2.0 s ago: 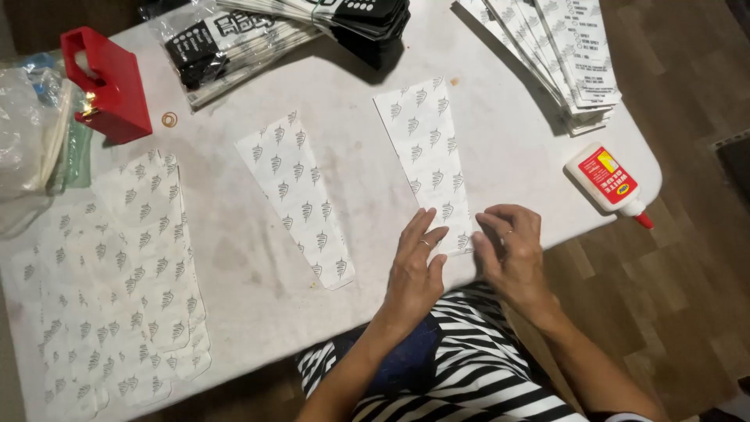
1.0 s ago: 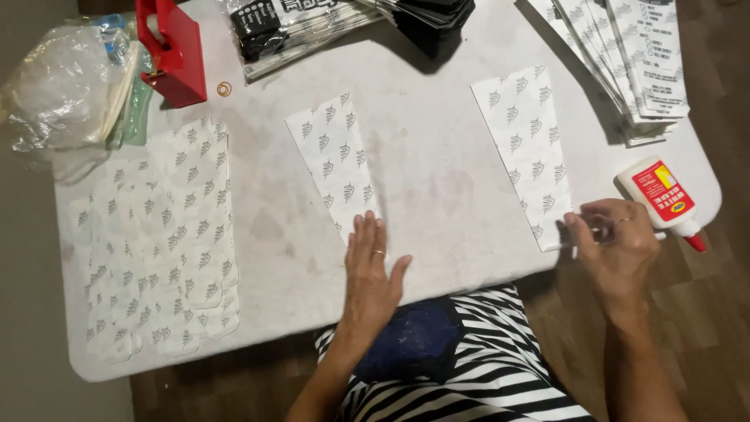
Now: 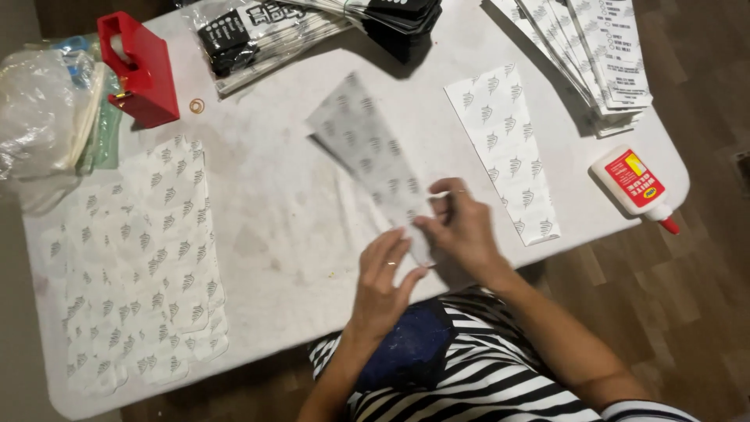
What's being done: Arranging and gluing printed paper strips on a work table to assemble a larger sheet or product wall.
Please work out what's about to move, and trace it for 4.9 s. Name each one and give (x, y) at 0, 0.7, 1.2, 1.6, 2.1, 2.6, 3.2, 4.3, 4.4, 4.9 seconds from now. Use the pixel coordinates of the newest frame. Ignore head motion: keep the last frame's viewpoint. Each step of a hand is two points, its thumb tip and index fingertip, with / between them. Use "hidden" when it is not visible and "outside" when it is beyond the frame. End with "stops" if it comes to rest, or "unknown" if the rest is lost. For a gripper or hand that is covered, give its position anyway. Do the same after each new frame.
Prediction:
white printed tapered paper strip: (373, 158) (460, 162) (460, 161) (459, 161) (459, 158) (459, 163) (472, 167) stops
white printed tapered paper strip: hidden hidden hidden hidden hidden hidden hidden (377, 200) (374, 194) (399, 182)
left hand: (428, 269)/(410, 240) (490, 256)/(484, 255) (488, 251)/(482, 256) (480, 253)/(484, 236) (493, 245)/(489, 213) (501, 243)/(493, 210) (217, 266)/(155, 283) (383, 230)/(363, 221) (359, 219)/(369, 210) (368, 241)/(326, 213)
right hand: (416, 220)/(435, 192) (502, 256)/(500, 250) (497, 248)/(500, 245) (505, 249)/(504, 242) (539, 218)/(565, 198) (521, 228)/(556, 206) (556, 201)/(571, 182) (388, 255)/(408, 219) (391, 249)/(405, 216) (436, 221)/(440, 200)

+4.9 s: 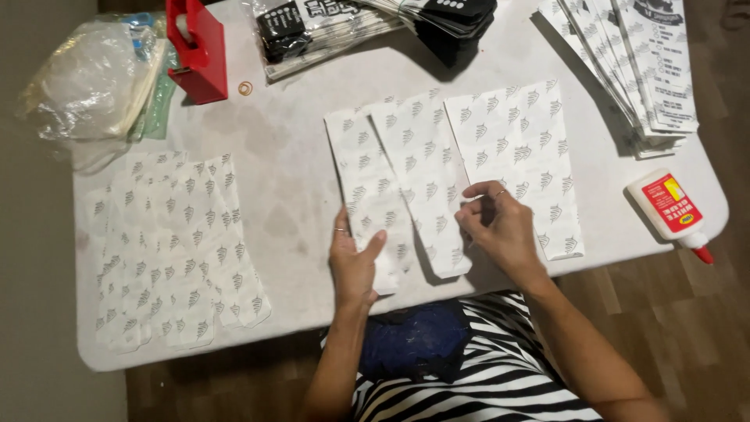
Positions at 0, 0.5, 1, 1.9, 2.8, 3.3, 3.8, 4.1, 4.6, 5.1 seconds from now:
white printed tapered paper strip: (424, 178) (448, 179) (454, 179) (450, 179) (456, 181) stops
white printed tapered paper strip: (366, 188) (356, 171) (356, 171) (356, 171) (296, 162) (340, 176) (401, 180) (401, 175) (409, 180) (414, 186)
left hand: (387, 233)/(348, 202) (423, 257)/(416, 241) (474, 277)/(470, 266) (463, 262)/(466, 260) (294, 222)/(293, 221) (331, 224)/(330, 226) (463, 228)/(423, 219) (432, 246)/(423, 210) (448, 248)/(441, 213) (442, 287)/(436, 275)
right hand: (455, 221)/(462, 201) (491, 218)/(497, 215) (489, 265)/(485, 263) (479, 264)/(481, 259) (480, 259)/(477, 259) (481, 260)/(477, 260) (480, 258)/(477, 258) (481, 259)/(477, 257) (481, 260)/(475, 258) (448, 278)/(443, 274)

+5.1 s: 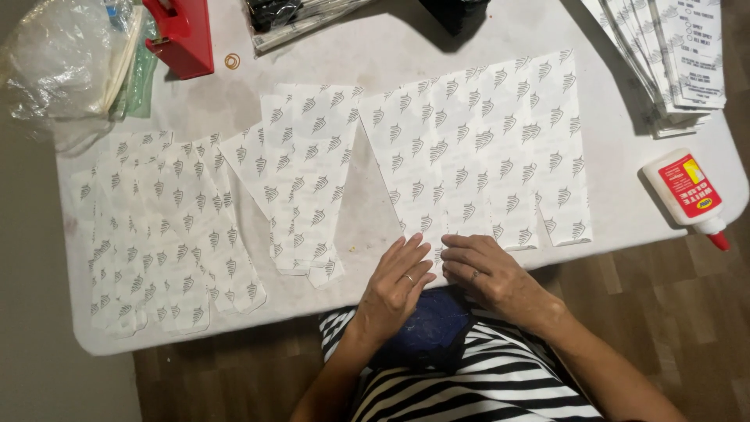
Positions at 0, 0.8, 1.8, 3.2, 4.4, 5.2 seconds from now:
white printed tapered paper strip: (320, 168) (320, 168) (320, 168) (365, 179) stops
left hand: (439, 276)/(433, 263) (435, 271)/(427, 268) (368, 241)/(360, 220) (388, 233)/(383, 203) (395, 273)/(388, 243) (386, 280)/(381, 272)
right hand: (445, 268)/(440, 264) (443, 267)/(439, 262) (435, 261)/(427, 255) (435, 248)/(413, 228) (444, 253)/(438, 243) (393, 276)/(390, 270)

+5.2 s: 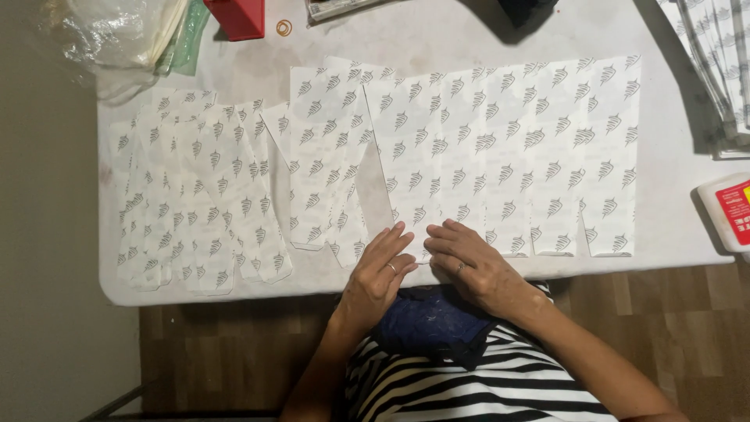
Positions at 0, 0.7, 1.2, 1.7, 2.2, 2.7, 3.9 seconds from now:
white printed tapered paper strip: hidden hidden hidden (300, 157) (237, 155) (311, 137) (372, 173)
white printed tapered paper strip: hidden hidden hidden hidden hidden (346, 126) (319, 176)
left hand: (418, 265)/(414, 257) (407, 253)/(415, 247) (360, 200)/(294, 163) (331, 192)/(275, 163) (259, 196)/(221, 167) (287, 194)/(281, 189) (354, 235)/(344, 229)
right hand: (430, 261)/(427, 254) (424, 250)/(424, 249) outside unknown

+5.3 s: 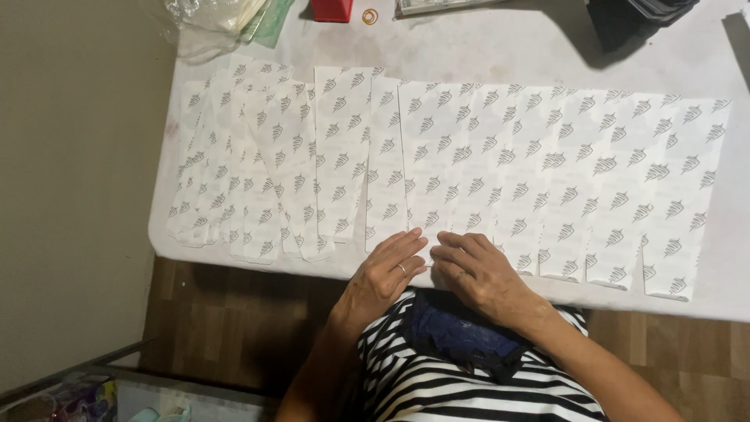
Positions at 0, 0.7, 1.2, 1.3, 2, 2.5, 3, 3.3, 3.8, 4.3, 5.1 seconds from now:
white printed tapered paper strip: (342, 150) (342, 150) (342, 150) (342, 150) (342, 150) (342, 150) (342, 150) (342, 150) (342, 150) (204, 168) (206, 168)
left hand: (427, 269)/(424, 261) (425, 258)/(417, 256) (421, 255)/(421, 245) (415, 254)/(421, 245) (384, 265)/(382, 238) (377, 257)/(379, 243) (381, 248)/(376, 244) (374, 244)/(377, 241) (345, 234)/(317, 197) (251, 208)/(241, 192) (364, 229)/(351, 222)
right hand: (435, 268)/(434, 263) (431, 257)/(435, 259) (435, 255)/(436, 257) (435, 254)/(435, 256) (388, 257)/(384, 250) (386, 257)/(388, 254) (387, 252)/(391, 250) (386, 249)/(387, 244) stops

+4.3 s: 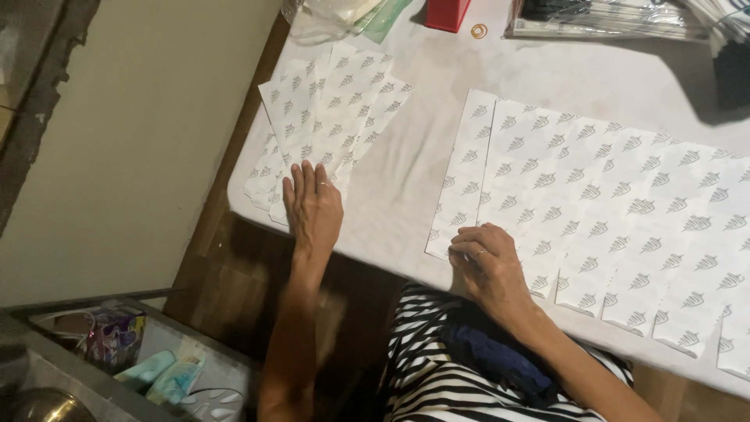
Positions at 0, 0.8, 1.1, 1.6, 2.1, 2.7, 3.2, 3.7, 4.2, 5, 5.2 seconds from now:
white printed tapered paper strip: (298, 138) (299, 139) (299, 139) (299, 139) (299, 139) (299, 139) (299, 139) (291, 120) (295, 109) (384, 149) (384, 151)
left hand: (328, 185)/(322, 168) (436, 228)/(424, 218) (404, 252)/(409, 230) (398, 253)/(402, 237) (397, 243)/(397, 241) (392, 234)/(397, 234) (342, 196)/(273, 159) (303, 176)/(281, 160) (297, 166)/(301, 166) (390, 240)/(370, 213) (377, 245)/(368, 214)
right hand: (449, 253)/(452, 249) (452, 253)/(453, 247) (440, 252)/(436, 245) (408, 246)/(410, 243) (407, 245)/(407, 246) (413, 245)/(414, 245) (416, 245)/(405, 224) (413, 249)/(396, 231) (411, 247)/(397, 229) (411, 250)/(396, 230) (416, 251)/(396, 230)

